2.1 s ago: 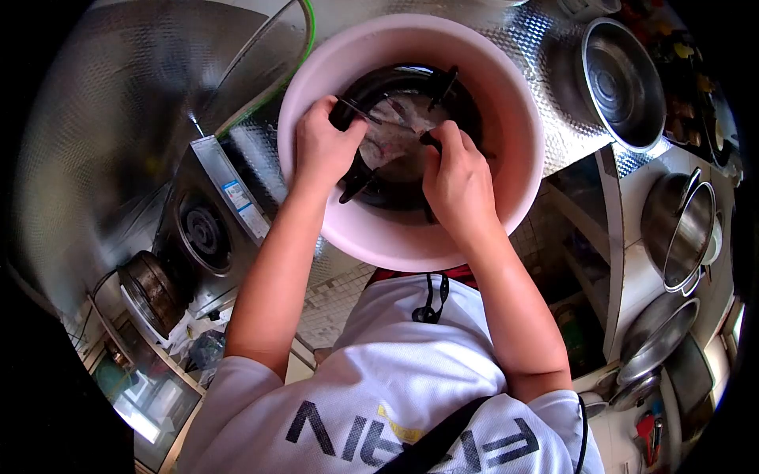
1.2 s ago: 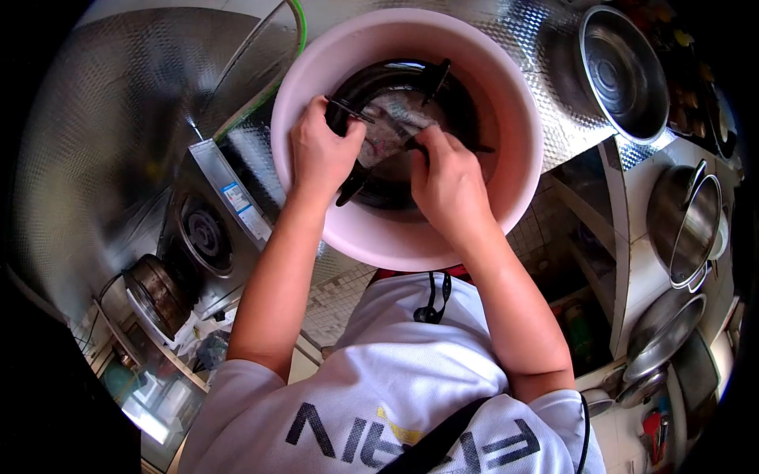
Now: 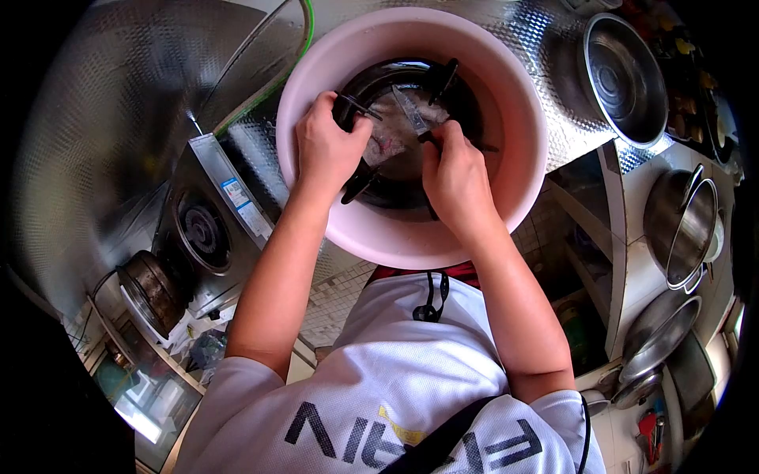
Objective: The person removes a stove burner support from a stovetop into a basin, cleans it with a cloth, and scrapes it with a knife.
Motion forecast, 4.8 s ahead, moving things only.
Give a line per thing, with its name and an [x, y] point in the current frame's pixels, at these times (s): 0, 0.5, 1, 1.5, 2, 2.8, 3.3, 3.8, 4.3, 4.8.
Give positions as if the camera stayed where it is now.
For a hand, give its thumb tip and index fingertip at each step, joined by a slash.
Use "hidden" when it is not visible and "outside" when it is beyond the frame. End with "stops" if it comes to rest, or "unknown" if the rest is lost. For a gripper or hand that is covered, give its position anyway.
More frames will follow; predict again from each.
small black-handled knife: [422, 133] [418, 137] [419, 135] [423, 133] [427, 132] [430, 130] [436, 125] [439, 133] [426, 132] [416, 140]
left hand: [358, 113]/[342, 104] [361, 113]/[343, 104] [359, 118]/[343, 105] [359, 115]/[341, 95] [354, 116]/[337, 98] [354, 115]/[338, 96] [358, 116]/[346, 89] [387, 87]/[366, 71] [348, 115]/[338, 90] [336, 117]/[331, 90]
right hand: [433, 145]/[440, 136] [428, 148]/[433, 140] [428, 144]/[430, 136] [432, 144]/[441, 136] [434, 144]/[440, 137] [437, 141]/[441, 134] [445, 137]/[450, 128] [449, 143]/[454, 136] [431, 147]/[436, 138] [428, 149]/[429, 140]

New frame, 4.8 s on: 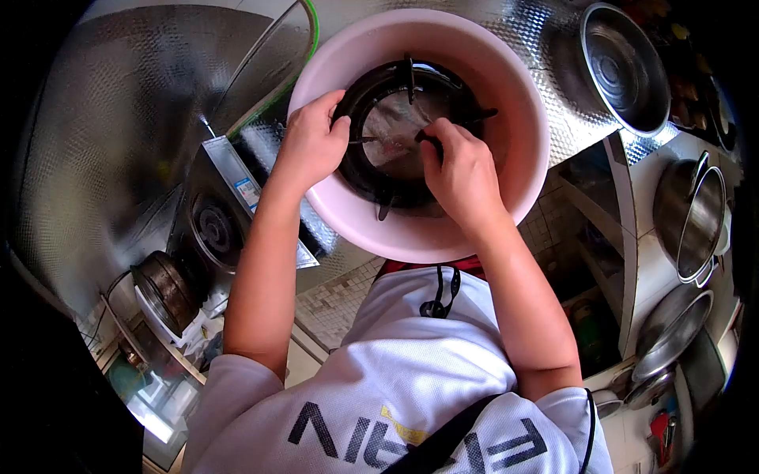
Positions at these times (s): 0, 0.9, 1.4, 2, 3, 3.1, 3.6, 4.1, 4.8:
small black-handled knife: [420, 135] [420, 137] [411, 145] [426, 135] [423, 139] [415, 149] [416, 149] [431, 148] [422, 147]
left hand: [344, 116]/[338, 91] [343, 117]/[337, 91] [344, 120]/[339, 98] [346, 116]/[340, 102] [361, 132]/[341, 114] [360, 134]/[340, 115] [358, 137]/[339, 110] [349, 124]/[341, 110] [347, 128]/[339, 111]

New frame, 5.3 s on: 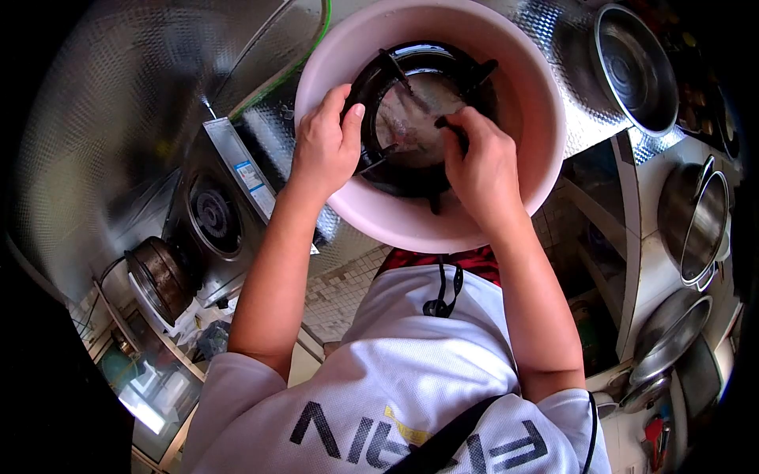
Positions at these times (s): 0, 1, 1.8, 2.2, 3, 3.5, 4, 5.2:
small black-handled knife: [439, 121] [448, 130] [445, 124] [439, 130] [441, 128] [450, 124] [430, 133] [425, 137]
left hand: [357, 104]/[349, 88] [379, 99]/[360, 87] [365, 112]/[360, 76] [360, 111]/[357, 73] [356, 111]/[357, 78] [380, 100]/[360, 95] [366, 113]/[358, 86] [363, 115]/[359, 86]
right hand: [455, 130]/[456, 123] [460, 138]/[465, 127] [461, 135]/[462, 130] [454, 139]/[454, 132] [457, 138]/[457, 130] [463, 134]/[466, 126] [445, 142]/[448, 133] [438, 152]/[439, 137]

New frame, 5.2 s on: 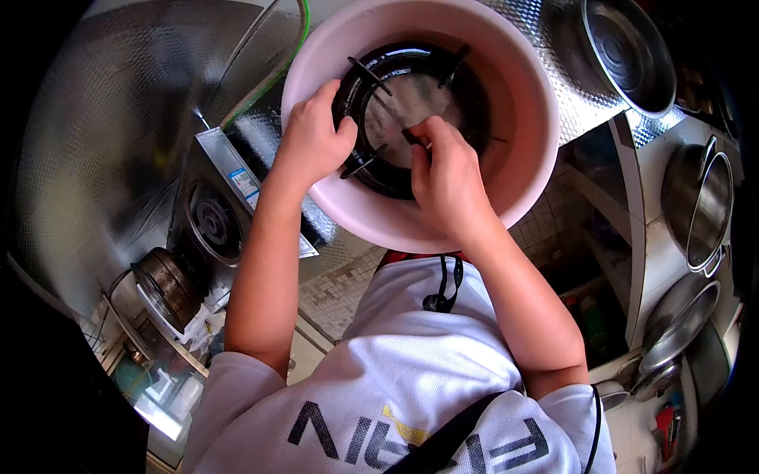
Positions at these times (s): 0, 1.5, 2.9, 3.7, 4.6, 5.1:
small black-handled knife: [408, 134] [424, 128] [415, 136] [410, 141] stops
left hand: [345, 116]/[340, 87] [371, 93]/[342, 99] [366, 101]/[340, 106] [356, 116]/[338, 104] [356, 109]/[339, 95] [356, 107]/[344, 84]
right hand: [422, 149]/[422, 133] [442, 148]/[441, 136] [429, 151]/[430, 134] [427, 158]/[428, 143] [422, 151]/[420, 136] [424, 151]/[419, 138]

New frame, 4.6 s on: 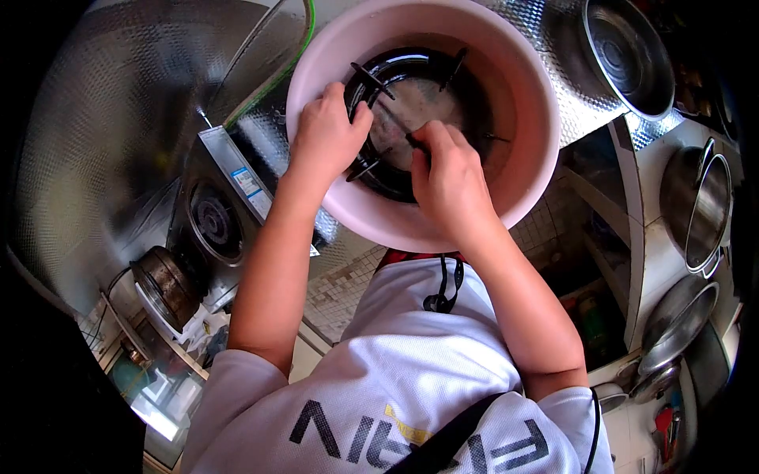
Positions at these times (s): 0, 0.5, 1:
small black-handled knife: [409, 136] [412, 136] [427, 118]
left hand: [361, 109]/[344, 95] [361, 107]/[349, 84] [355, 103]/[348, 73]
right hand: [426, 151]/[424, 136] [428, 151]/[423, 138] [447, 134]/[440, 121]

